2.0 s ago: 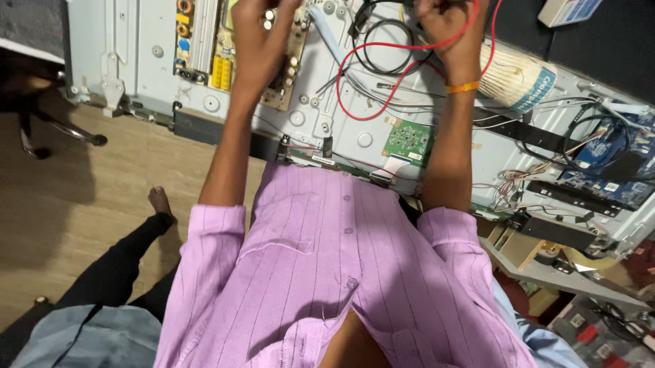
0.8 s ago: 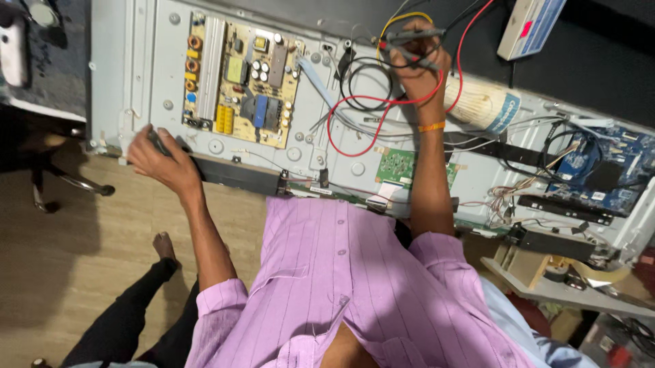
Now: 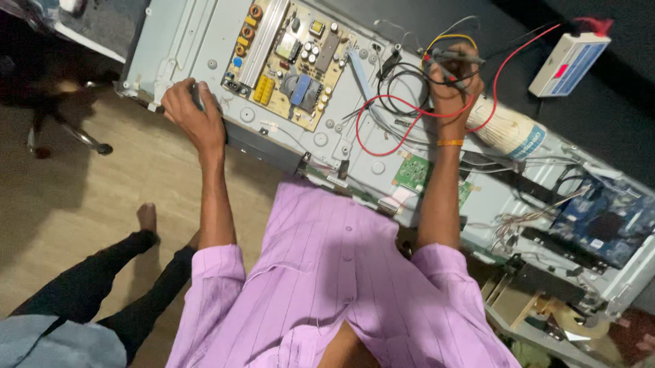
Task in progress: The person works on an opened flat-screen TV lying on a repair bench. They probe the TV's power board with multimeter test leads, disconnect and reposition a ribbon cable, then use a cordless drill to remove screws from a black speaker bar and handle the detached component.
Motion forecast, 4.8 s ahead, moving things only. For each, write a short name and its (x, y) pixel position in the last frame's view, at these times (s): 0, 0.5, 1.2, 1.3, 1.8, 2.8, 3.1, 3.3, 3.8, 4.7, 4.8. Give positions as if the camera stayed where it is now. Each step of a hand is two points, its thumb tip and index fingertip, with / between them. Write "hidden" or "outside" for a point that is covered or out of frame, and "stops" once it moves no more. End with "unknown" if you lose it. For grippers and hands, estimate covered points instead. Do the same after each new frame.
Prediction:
red test probe with lead: (446, 70) (444, 75) (449, 82) (450, 83) (456, 84) (448, 80) (414, 100) (383, 105) (370, 101) (361, 91) (363, 92)
black test probe with lead: (461, 57) (461, 63) (467, 64) (468, 65) (473, 66) (465, 66) (402, 96) (366, 97) (357, 92) (344, 84) (344, 84)
left hand: (203, 85)/(194, 80) (206, 90)/(199, 86) (207, 91)/(196, 83) (203, 90)/(193, 82) (200, 92)/(199, 88) (203, 91)/(198, 86) (200, 88)/(191, 80) (250, 92)/(246, 80) (352, 105)/(356, 97) (333, 99)/(343, 97) (335, 99)/(345, 96)

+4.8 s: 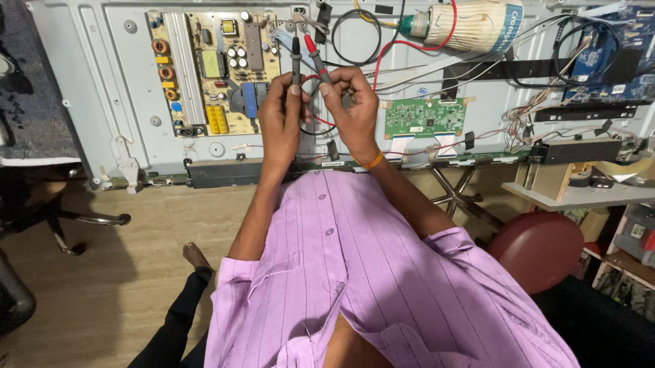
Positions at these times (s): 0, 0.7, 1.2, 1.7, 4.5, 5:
red test probe with lead: (318, 63) (340, 44) (337, 76) (326, 87) (527, 186) (607, 190)
black test probe with lead: (296, 65) (231, 70) (260, 49) (256, 49) (537, 166) (611, 171)
left hand: (295, 86)/(303, 77) (268, 65)/(264, 69) (291, 49)/(293, 46) (279, 49)/(281, 52) (534, 189)/(521, 184) (613, 188)/(607, 186)
right hand: (325, 86)/(330, 80) (349, 68)/(355, 60) (340, 90)/(349, 81) (340, 104)/(342, 99) unknown

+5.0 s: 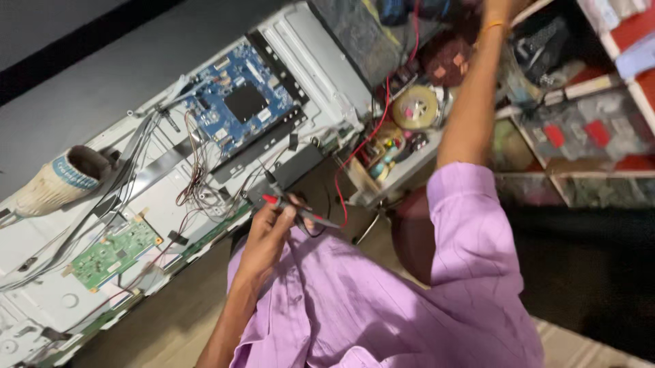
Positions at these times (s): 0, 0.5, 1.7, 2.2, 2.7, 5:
red test probe with lead: (295, 210) (308, 125) outside hidden hidden hidden
black test probe with lead: (280, 194) (305, 117) hidden hidden hidden hidden
left hand: (291, 207)/(298, 204) (309, 126)/(315, 123) (275, 203)/(284, 199) (280, 230)/(273, 230) (261, 213)/(264, 211) unknown

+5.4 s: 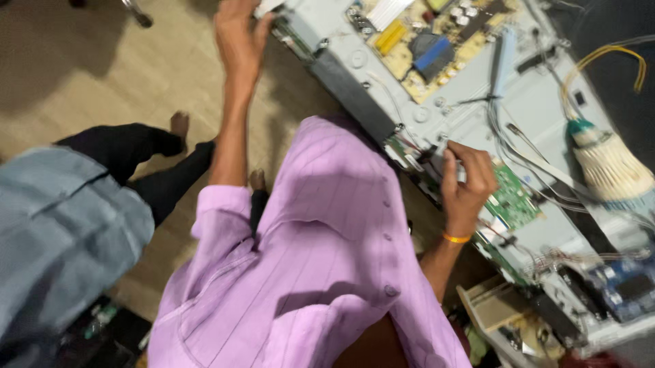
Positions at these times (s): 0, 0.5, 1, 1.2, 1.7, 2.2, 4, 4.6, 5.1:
left hand: (272, 17)/(257, 3) outside (405, 75)/(407, 65) (441, 144)/(445, 137) (504, 272)/(506, 266) (502, 300)/(522, 287) (505, 279)/(506, 276) (513, 281)/(520, 279) (541, 317)/(552, 310)
right hand: (449, 151)/(451, 145) (415, 156)/(422, 148) (434, 179)/(443, 174) (471, 209)/(481, 205) (540, 332)/(544, 332) (509, 333)/(514, 333) unknown

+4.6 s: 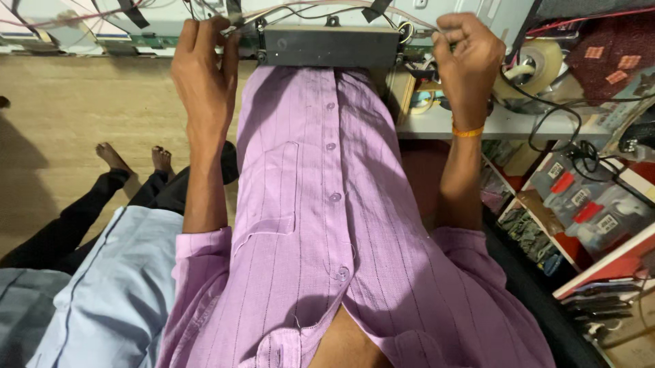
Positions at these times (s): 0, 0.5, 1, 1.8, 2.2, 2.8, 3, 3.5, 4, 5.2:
small black button module with ribbon cable: hidden hidden hidden hidden hidden hidden hidden hidden (466, 84) (344, 87)
left hand: (232, 35)/(226, 23) (350, 42)/(342, 19) (393, 52)/outside (378, 14)/(372, 3) (386, 2)/outside (369, 37)/(372, 19) (345, 25)/(345, 1) (322, 27)/(314, 12) (323, 15)/(315, 8) (337, 100)/(331, 88)
right hand: (436, 32)/(440, 21) (390, 13)/(408, 17) (397, 11)/(402, 15) (388, 27)/(393, 20) (395, 24)/(398, 18) (413, 1)/outside (425, 11)/outside (418, 85)/(446, 59) (448, 85)/(465, 76) (365, 104)/(366, 88)

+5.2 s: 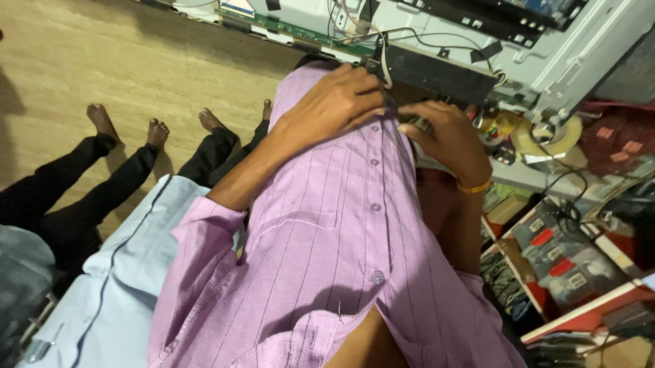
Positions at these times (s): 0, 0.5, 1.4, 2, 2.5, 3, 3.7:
small black button module with ribbon cable: (387, 105) (359, 93) (335, 60) (326, 51) (327, 66) (323, 98) (285, 157)
left hand: (380, 116)/(378, 103) (352, 107)/(350, 93) (329, 31)/(369, 30) (324, 11)/(362, 21) (323, 7)/(369, 42) (336, 62)/(365, 79) (305, 179)/(317, 180)
right hand: (401, 125)/(403, 111) (370, 88)/(377, 83) (436, 65)/(417, 66) (409, 74)/(387, 79) (387, 73)/(380, 70) (378, 80)/(374, 77) (398, 29)/(398, 27)

